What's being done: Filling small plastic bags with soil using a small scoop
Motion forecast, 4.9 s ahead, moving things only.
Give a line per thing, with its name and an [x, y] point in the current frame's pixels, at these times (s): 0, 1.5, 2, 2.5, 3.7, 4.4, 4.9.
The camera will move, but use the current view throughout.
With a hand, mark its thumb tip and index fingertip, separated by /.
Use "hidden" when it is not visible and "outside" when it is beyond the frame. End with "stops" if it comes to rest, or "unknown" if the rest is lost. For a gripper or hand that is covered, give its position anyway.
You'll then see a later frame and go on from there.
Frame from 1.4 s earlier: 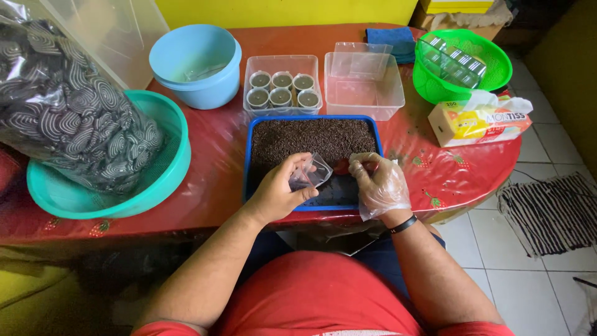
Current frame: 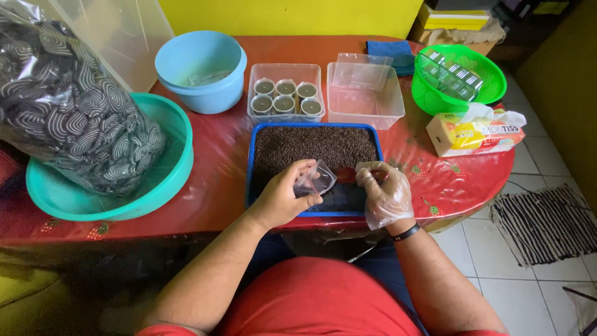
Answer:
small red scoop: [353, 175] [361, 161] [374, 182] [374, 173] [374, 174] [365, 186] [370, 173]
right hand: [359, 167]/[359, 168] [373, 163]/[373, 161] [375, 177]/[378, 176] [389, 168]/[388, 166] [387, 167]/[387, 166] [368, 181]/[371, 178] [379, 168]/[379, 167]

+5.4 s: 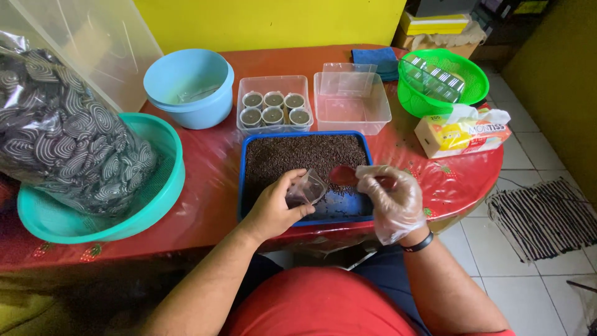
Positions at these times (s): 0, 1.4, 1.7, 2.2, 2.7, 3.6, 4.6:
small red scoop: [350, 176] [351, 165] [354, 189] [346, 178] [351, 157] [347, 161] [336, 185]
right hand: [359, 177]/[359, 174] [368, 172]/[363, 172] [364, 195]/[360, 192] [359, 184]/[354, 181] [368, 166]/[364, 170] [364, 166]/[360, 166] [342, 185]/[337, 186]

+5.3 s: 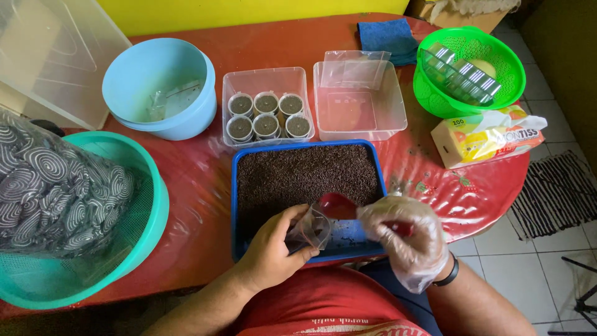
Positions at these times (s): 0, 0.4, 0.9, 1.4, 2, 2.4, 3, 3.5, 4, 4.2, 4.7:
small red scoop: [344, 208] [346, 218] [356, 199] [367, 201] [359, 208] [365, 199] [358, 216] [363, 201] [362, 207] [356, 210] [354, 203]
right hand: [373, 224]/[363, 220] [358, 218]/[352, 214] [372, 206]/[369, 210] [386, 213]/[381, 209] [371, 212]/[366, 209] [387, 206]/[381, 208] [367, 219]/[364, 215] [380, 208]/[373, 205] [376, 212]/[369, 206] [369, 213]/[363, 206] [367, 206]/[361, 203]

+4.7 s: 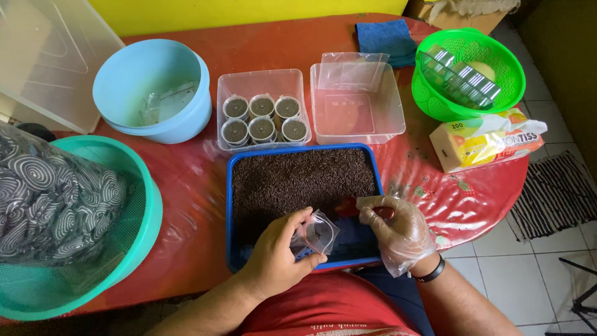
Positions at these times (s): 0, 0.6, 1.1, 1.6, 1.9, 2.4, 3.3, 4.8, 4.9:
small red scoop: [352, 208] [356, 207] [349, 224] [352, 208] [349, 216] [351, 217] [357, 210] [351, 219] [349, 217]
right hand: [365, 212]/[359, 208] [385, 222]/[379, 223] [360, 225]/[357, 225] [368, 214]/[363, 208] [380, 234]/[375, 232] [364, 220]/[357, 213] [380, 224]/[375, 224] [364, 220]/[359, 215] [363, 218]/[358, 213]

